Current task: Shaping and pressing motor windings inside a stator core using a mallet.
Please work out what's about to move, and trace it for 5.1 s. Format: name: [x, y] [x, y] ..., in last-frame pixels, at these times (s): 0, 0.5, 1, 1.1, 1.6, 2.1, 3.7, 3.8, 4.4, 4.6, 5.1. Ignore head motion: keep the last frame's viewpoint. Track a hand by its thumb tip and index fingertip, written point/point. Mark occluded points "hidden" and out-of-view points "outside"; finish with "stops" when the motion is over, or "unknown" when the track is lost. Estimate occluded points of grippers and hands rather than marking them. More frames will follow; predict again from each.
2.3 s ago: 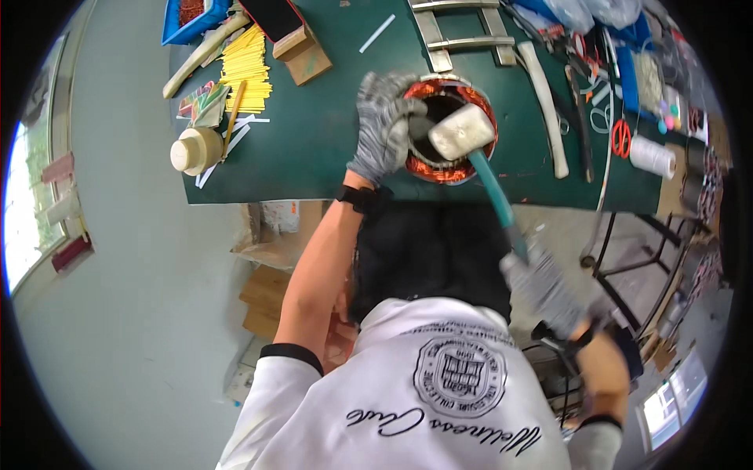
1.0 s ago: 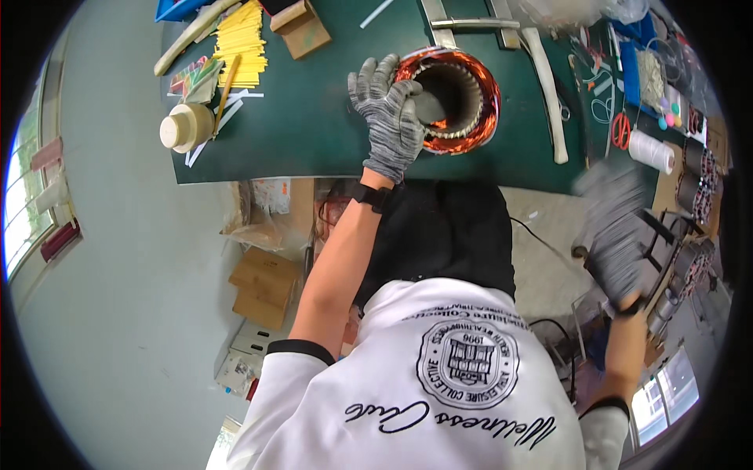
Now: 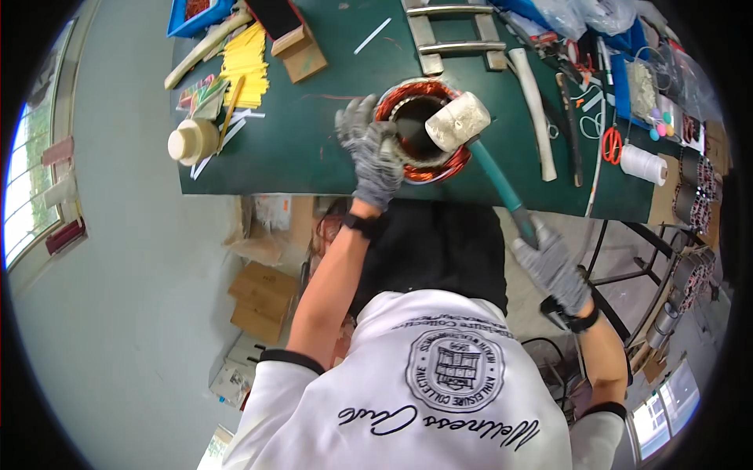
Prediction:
stator core with copper windings: [421, 130] [421, 126] [429, 131] [430, 128] [428, 126] [428, 124] [416, 121] [416, 122] [410, 127] [415, 123] [403, 123]
white mallet with teal handle: [485, 159] [557, 119] [565, 125] stops
left hand: [384, 139]/[392, 135] [374, 121]/[384, 116] [360, 163]/[357, 137] [346, 147]/[343, 120] [307, 109]/[320, 96] [367, 161]/[370, 139] [410, 140]/[417, 125] [407, 142]/[414, 127] [408, 166]/[419, 146] [425, 181]/[427, 144] [424, 170]/[418, 148]
right hand: [516, 246]/[524, 224] [550, 158]/[553, 154] [481, 183]/[483, 170] [462, 183]/[471, 162] [409, 176]/[417, 154] [471, 161]/[464, 143] [479, 195]/[475, 183] [467, 191]/[465, 179] [441, 163]/[436, 153] [444, 150]/[438, 143] [445, 148]/[441, 149]

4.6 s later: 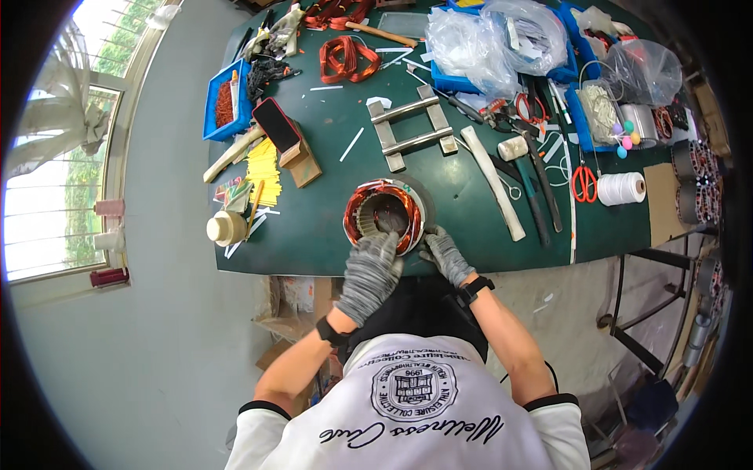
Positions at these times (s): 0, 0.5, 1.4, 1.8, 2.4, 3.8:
stator core with copper windings: [386, 216] [381, 217] [424, 241] [396, 227] [389, 216] [400, 217]
white mallet with teal handle: [527, 182] [527, 182] [527, 182] [527, 182] [526, 177] [456, 182]
left hand: [396, 262]/[391, 232] [396, 254]/[390, 236] [391, 205]/[408, 212] [370, 201]/[376, 195] [359, 218]/[363, 179] [352, 207]/[355, 190]
right hand: [424, 235]/[421, 228] [424, 233]/[421, 234] [436, 231]/[433, 244] [416, 194]/[410, 199] [532, 201]/[531, 198] [512, 246]/[517, 224]

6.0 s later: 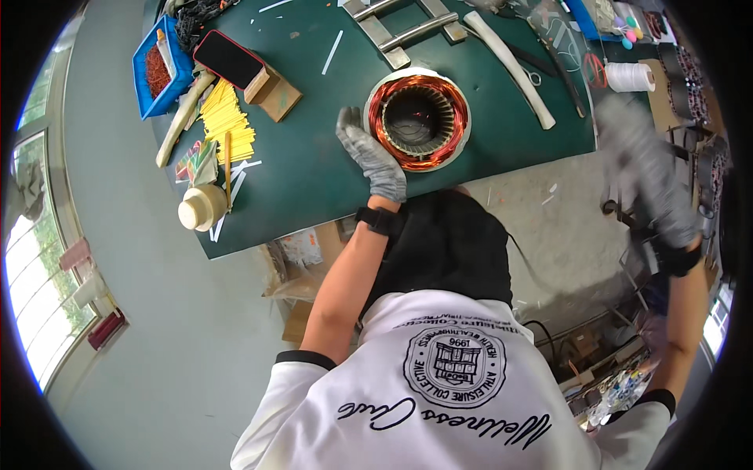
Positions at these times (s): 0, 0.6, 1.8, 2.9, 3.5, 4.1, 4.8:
stator core with copper windings: [416, 120] [437, 112] [427, 115] [446, 108] [438, 113] [422, 118] [429, 112]
white mallet with teal handle: [571, 53] hidden [593, 50] hidden [492, 136] [639, 43] [496, 153]
left hand: [360, 116]/[359, 101] [367, 117]/[367, 101] [356, 108]/[355, 94] [377, 104]/[376, 90] [360, 103]/[362, 89] [357, 119]/[360, 105] [362, 112]/[358, 98]
right hand: [629, 156]/[620, 123] [647, 103]/[645, 90] [621, 127]/[604, 111] [610, 169]/[638, 133] [569, 170]/[570, 138] [622, 90]/[615, 70] [531, 225]/[538, 209]

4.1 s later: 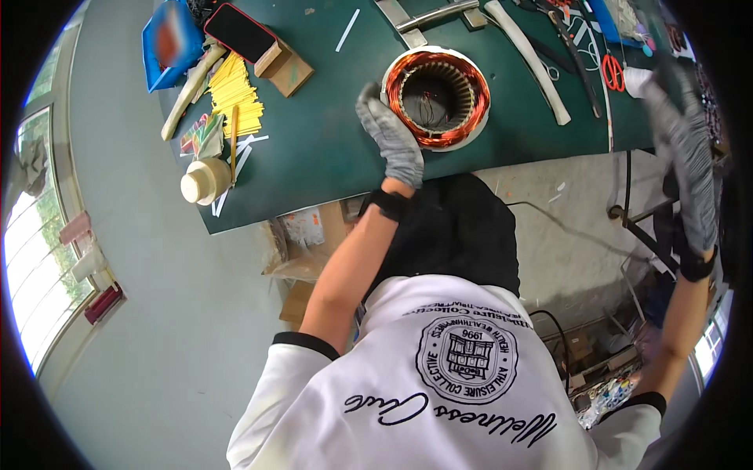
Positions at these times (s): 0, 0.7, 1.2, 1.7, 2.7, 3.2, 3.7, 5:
stator core with copper windings: [435, 99] [443, 94] [443, 97] [447, 100] [437, 95] [431, 89] [428, 83] [436, 89]
white mallet with teal handle: [661, 47] [510, 140] [571, 134] [535, 168] [508, 145] [511, 160] [514, 156] [590, 151]
left hand: [368, 96]/[371, 82] [373, 89]/[370, 74] [468, 150]/[474, 126] [460, 157]/[474, 135] [451, 143]/[458, 122] [417, 121]/[432, 103] [430, 121]/[434, 90] [456, 151]/[478, 137]
right hand: [643, 90]/[635, 70] [540, 217]/[548, 201] [565, 159]/[561, 146] [539, 190]/[545, 174] [505, 175]/[518, 161] [499, 196]/[512, 185] [499, 195]/[510, 191] [578, 186]/[587, 160]

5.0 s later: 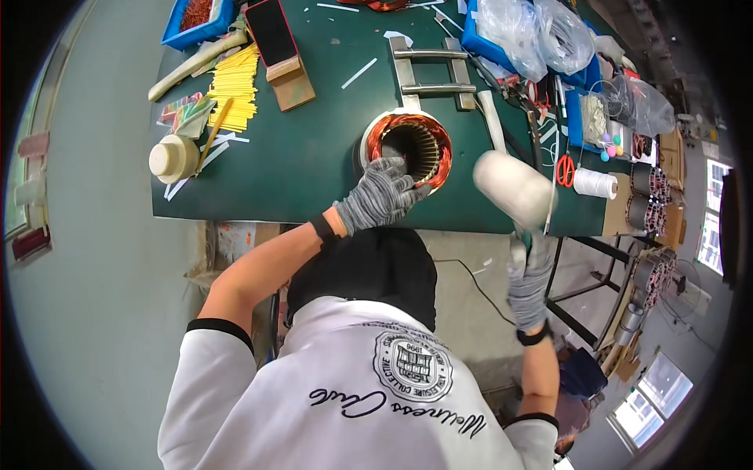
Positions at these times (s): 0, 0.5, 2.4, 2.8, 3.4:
stator core with copper windings: [405, 152] [416, 150] [405, 168] [402, 166] [408, 162]
white mallet with teal handle: [522, 223] [493, 194] [576, 92] [566, 85] [444, 195]
left hand: [407, 207]/[429, 199] [398, 183]/[411, 179] [382, 174]/[386, 168] [377, 176]/[382, 173] [376, 161]/[380, 158]
right hand: [508, 250]/[518, 230] [495, 222]/[502, 213] [565, 135]/[553, 144] [572, 113]/[556, 98] [490, 232]/[482, 210]

